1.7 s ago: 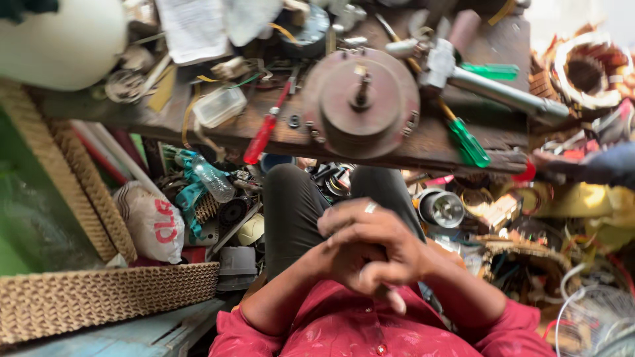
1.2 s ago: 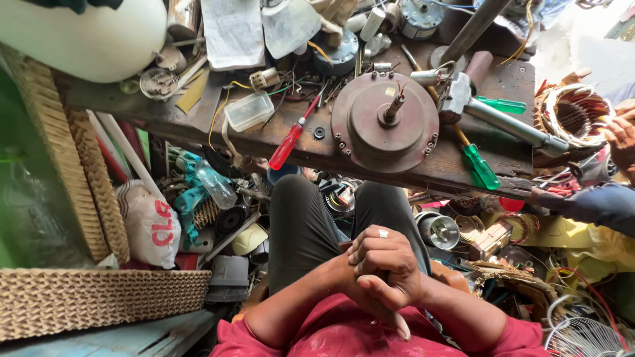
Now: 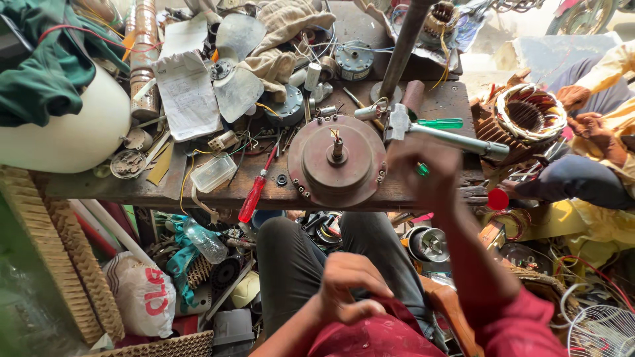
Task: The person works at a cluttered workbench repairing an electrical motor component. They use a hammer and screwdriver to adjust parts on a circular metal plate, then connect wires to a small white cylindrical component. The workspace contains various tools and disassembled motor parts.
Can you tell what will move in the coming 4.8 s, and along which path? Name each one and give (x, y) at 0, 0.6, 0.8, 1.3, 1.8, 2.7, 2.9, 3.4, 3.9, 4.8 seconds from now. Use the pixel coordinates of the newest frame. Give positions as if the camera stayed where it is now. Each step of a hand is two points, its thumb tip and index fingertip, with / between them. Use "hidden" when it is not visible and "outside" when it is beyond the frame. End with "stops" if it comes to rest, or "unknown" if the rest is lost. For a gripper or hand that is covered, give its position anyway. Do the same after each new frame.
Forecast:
white cylindrical capacitor with wires: (223, 141) (223, 141) (223, 141) (223, 141) (224, 141) (166, 161) (203, 158) (244, 151) (312, 155) (305, 156)
small silver-grey capacitor: (366, 113) (367, 106) (357, 106) (354, 107) (346, 106) stops
left hand: (384, 311)/(384, 295) (357, 259)/(354, 261) (337, 233)/(338, 235) (235, 164)/(210, 153) (228, 147)/(208, 139) (126, 185)/(136, 163) (162, 177)/(174, 156) (214, 166)/(228, 158) (314, 189)/(296, 175) (318, 189)/(294, 173)
right hand: (388, 167)/(390, 164) (372, 104)/(372, 99) (364, 104)/(362, 96) (354, 97)/(355, 93) (348, 97)/(354, 82) (343, 108)/(350, 93) (343, 109)/(350, 95) (342, 108)/(351, 95) (350, 97)/(351, 90) (340, 210)/(345, 206)

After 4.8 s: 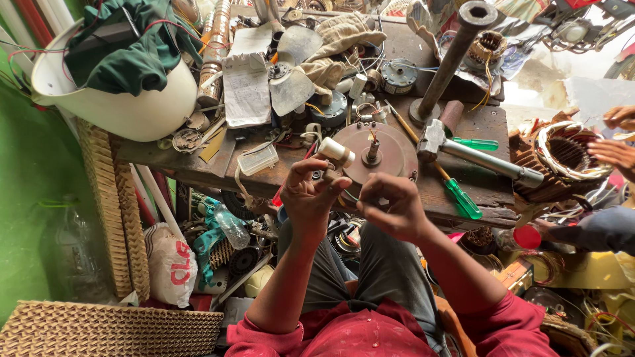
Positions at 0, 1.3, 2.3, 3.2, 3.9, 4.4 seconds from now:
white cylindrical capacitor with wires: (336, 153) (403, 157) (392, 161) (385, 151) (381, 146) (381, 146)
beige cloth work gloves: (335, 46) (335, 46) (335, 46) (335, 46) (335, 46) (346, 38)
left hand: (343, 183)/(324, 166) (384, 152)/(369, 141) (372, 153)/(371, 139) (381, 168)/(370, 143) (363, 101)/(354, 88) (368, 91)/(368, 66)
right hand: (360, 206)/(366, 203) (388, 177)/(407, 139) (389, 179)/(400, 152) (388, 167)/(396, 153) (402, 164)/(409, 158) (399, 164)/(404, 158)

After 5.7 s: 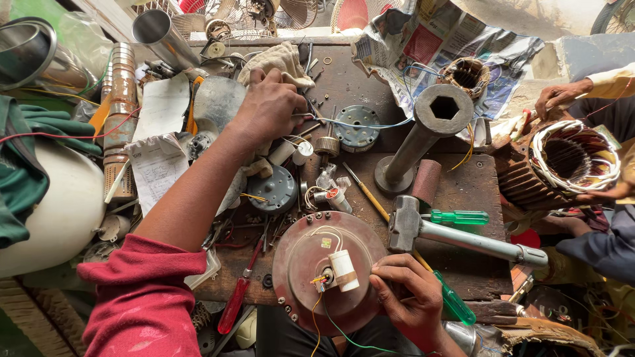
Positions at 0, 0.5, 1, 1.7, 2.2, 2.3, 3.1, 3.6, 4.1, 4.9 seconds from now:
white cylindrical capacitor with wires: (343, 271) (343, 271) (343, 271) (343, 271) (343, 271) (343, 271) (343, 271) (358, 274) (355, 256) (356, 250)
thin blue and white wire: (375, 126) (377, 127) (379, 135) (369, 191) (376, 192) stops
left hand: (304, 125)/(303, 115) (306, 123)/(306, 116) (316, 145)/(316, 137) (294, 206)/(299, 197) outside outside (345, 324)/(316, 289) (350, 322)/(329, 293) (348, 291)/(340, 270) (344, 283)/(337, 266)
right hand: (372, 279)/(377, 271) (372, 280)/(377, 273) (375, 280)/(378, 274) (377, 285)/(382, 280) outside outside (359, 318)/(361, 317) (357, 289)/(359, 283) (362, 266)/(364, 258) (352, 283)/(353, 282)

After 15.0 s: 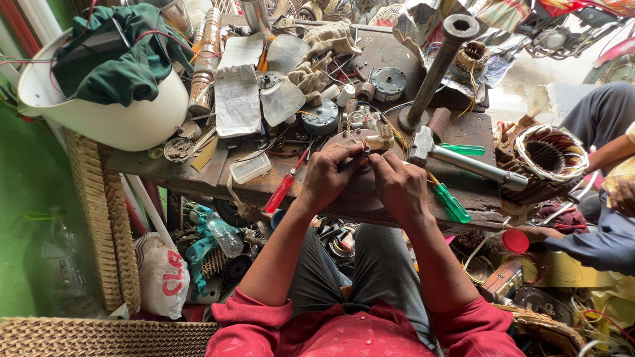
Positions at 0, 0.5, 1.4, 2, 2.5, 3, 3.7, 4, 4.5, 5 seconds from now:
white cylindrical capacitor with wires: (378, 142) (378, 140) (377, 153) (381, 155) (381, 159) (385, 159) (372, 146) stops
left hand: (364, 162)/(363, 145) (363, 161)/(362, 144) (370, 174)/(365, 159) (367, 175)/(361, 161) (372, 181)/(366, 161) (372, 183)/(368, 165) (361, 171)/(358, 155) (362, 172)/(357, 156) (372, 165)/(363, 139) (369, 159)/(366, 144)
right hand: (375, 163)/(373, 157) (396, 152)/(402, 149) (389, 179)/(388, 169) (375, 178)/(379, 173) (391, 183)/(382, 168) (383, 181)/(387, 170) (374, 167)/(373, 158) stops

